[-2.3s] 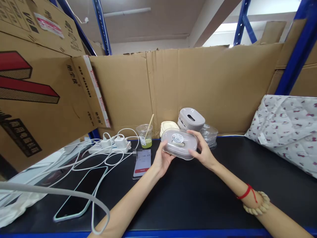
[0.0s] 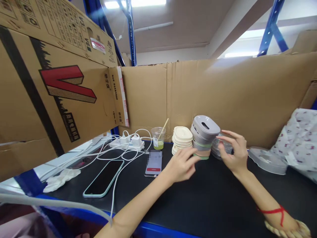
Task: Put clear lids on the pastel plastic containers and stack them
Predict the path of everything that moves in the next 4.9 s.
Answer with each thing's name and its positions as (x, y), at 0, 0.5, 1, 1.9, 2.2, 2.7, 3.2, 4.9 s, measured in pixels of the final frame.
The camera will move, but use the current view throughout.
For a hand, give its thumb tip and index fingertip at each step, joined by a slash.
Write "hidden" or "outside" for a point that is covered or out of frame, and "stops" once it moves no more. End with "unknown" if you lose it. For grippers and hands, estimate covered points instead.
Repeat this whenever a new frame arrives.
lilac slotted container: (206, 126) (206, 126) (209, 129) (196, 137) (193, 147) (199, 159) (201, 158) (248, 156)
clear plastic lid: (225, 142) (225, 142) (225, 142) (225, 142) (225, 142) (224, 143) (237, 129) (248, 152)
cream plastic tray: (182, 133) (182, 133) (182, 133) (183, 149) (189, 144) (194, 154) (195, 152) hidden

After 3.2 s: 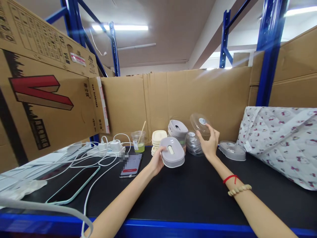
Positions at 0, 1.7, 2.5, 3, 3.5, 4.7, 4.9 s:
lilac slotted container: (172, 152) (213, 147) (213, 150) stops
lilac slotted container: (178, 128) (178, 128) (179, 129) (161, 143) (171, 158) (169, 149) (171, 150)
clear plastic lid: (201, 124) (213, 143) (213, 147) stops
clear plastic lid: (193, 138) (193, 138) (193, 138) (193, 138) (193, 138) (176, 136) (171, 146)
cream plastic tray: (159, 136) (159, 136) (160, 146) (160, 154) (171, 156) (167, 147) hidden
left hand: (166, 149)/(170, 146) (160, 150)/(161, 142) (158, 150)/(158, 143) (156, 139)/(161, 138) (169, 145)/(171, 148) (159, 139)/(167, 139) (162, 140)/(167, 140)
right hand: (195, 132)/(201, 126) (209, 148)/(220, 144) (183, 141)/(181, 136) (172, 153)/(169, 152) (175, 145)/(174, 142) (177, 147)/(180, 135) (169, 156)/(170, 142)

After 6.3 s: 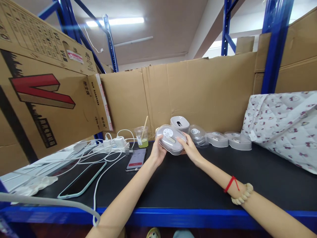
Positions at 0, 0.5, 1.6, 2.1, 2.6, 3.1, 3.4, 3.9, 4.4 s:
lilac slotted container: (171, 141) (176, 144) (238, 125) (241, 133) stops
clear plastic lid: (170, 137) (175, 140) (237, 121) (241, 130) stops
cream plastic tray: (161, 131) (161, 131) (161, 131) (161, 131) (161, 131) (163, 137) (162, 136) (162, 133) (155, 136)
left hand: (162, 135)/(165, 133) (163, 133)/(170, 135) (162, 139)/(169, 139) (164, 140)/(166, 139) (161, 141)/(162, 138) (160, 144)/(158, 140) (160, 141)/(160, 138) (160, 140)/(158, 135) (153, 138)/(154, 136)
right hand: (176, 137)/(178, 133) (182, 135)/(180, 131) (240, 124)/(253, 127) (243, 133)/(254, 135) (182, 136)/(183, 124) (183, 135)/(183, 130) (183, 135)/(184, 130) (184, 133)/(185, 129) (184, 130)/(185, 130)

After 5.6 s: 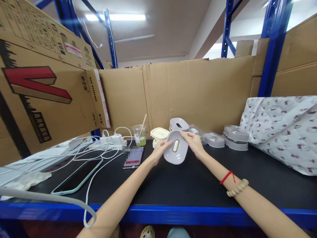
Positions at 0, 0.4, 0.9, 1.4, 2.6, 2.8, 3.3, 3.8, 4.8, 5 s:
lilac slotted container: (176, 147) (172, 146) (170, 140) (171, 141) (213, 134) (213, 134) (213, 134) (218, 134) stops
lilac slotted container: (179, 124) (179, 124) (179, 124) (179, 124) (179, 124) (179, 124) (179, 124) (179, 124) (164, 137) (164, 139)
clear plastic lid: (196, 130) (195, 132) (198, 124) (170, 135) (213, 131) (213, 131) (213, 131) (218, 130) stops
cream plastic tray: (176, 145) (172, 144) (169, 138) hidden hidden hidden hidden hidden hidden hidden
cream plastic tray: (159, 133) (159, 133) (159, 133) (159, 133) (159, 133) (159, 133) (159, 133) (152, 142) (160, 150) (162, 153)
left hand: (175, 141)/(175, 142) (167, 140)/(171, 140) (164, 133)/(166, 132) (167, 132)/(163, 132) (162, 137)/(162, 137) (161, 140)/(161, 137) (161, 146)/(162, 138) (156, 144)/(152, 138) unknown
right hand: (178, 133)/(178, 134) (190, 133)/(195, 126) (194, 129)/(199, 123) (170, 143)/(174, 132) (218, 130)/(224, 132) (216, 134)/(223, 127) (212, 138)/(209, 135) (185, 136)/(185, 127) (175, 145)/(168, 142) (173, 144)/(172, 135)

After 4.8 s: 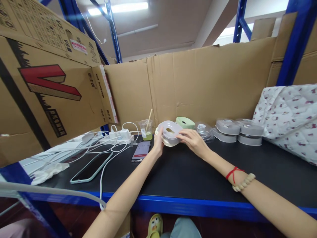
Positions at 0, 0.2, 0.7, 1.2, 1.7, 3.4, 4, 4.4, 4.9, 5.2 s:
lilac slotted container: (170, 131) (171, 133) (178, 143) (181, 145) (181, 148) (177, 137) (182, 135) (242, 110) (257, 120) (254, 119)
clear plastic lid: (204, 130) (204, 130) (204, 130) (204, 130) (203, 129) (177, 132) (182, 131) (242, 106) (257, 116) (254, 115)
cream plastic tray: (167, 144) (170, 146) (179, 143) (183, 144) (181, 148) hidden hidden hidden hidden hidden
right hand: (181, 140)/(175, 137) (179, 138)/(178, 130) (179, 134)/(180, 132) (182, 131)/(180, 135) (198, 132)/(200, 124) (179, 138)/(182, 127) (189, 126)/(189, 122) (247, 109)/(258, 109) (253, 123)/(271, 122) (249, 125)/(263, 115)

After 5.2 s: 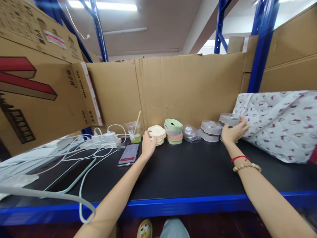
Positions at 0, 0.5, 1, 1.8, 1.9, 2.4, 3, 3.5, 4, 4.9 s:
green slotted container: (173, 125) (172, 126) (174, 125) (157, 135) (160, 137) (168, 140) (163, 141) (168, 132) (171, 133) (166, 136)
clear plastic lid: (191, 132) (191, 132) (191, 132) (191, 132) (191, 132) (191, 132) (189, 132) (164, 130) (170, 134) (170, 135)
cream plastic tray: (157, 131) (152, 135) (152, 136) (157, 148) (158, 137) (167, 140) (161, 137) hidden hidden hidden
left hand: (154, 137)/(152, 132) (156, 139)/(156, 141) (159, 140)/(157, 134) (154, 134)/(158, 133) (156, 135)/(160, 133) (166, 137)/(167, 135) (154, 135)/(161, 134) (155, 129)/(165, 128) (159, 130)/(164, 129) (160, 129)/(168, 130)
right hand: (227, 125)/(237, 117) (179, 137)/(178, 128) (179, 134)/(177, 130) (168, 140)/(165, 135) (169, 136)/(171, 127) (166, 134)/(167, 138) (185, 137)/(188, 129) (165, 142)/(166, 129) (172, 149)/(171, 136) (172, 149)/(171, 136)

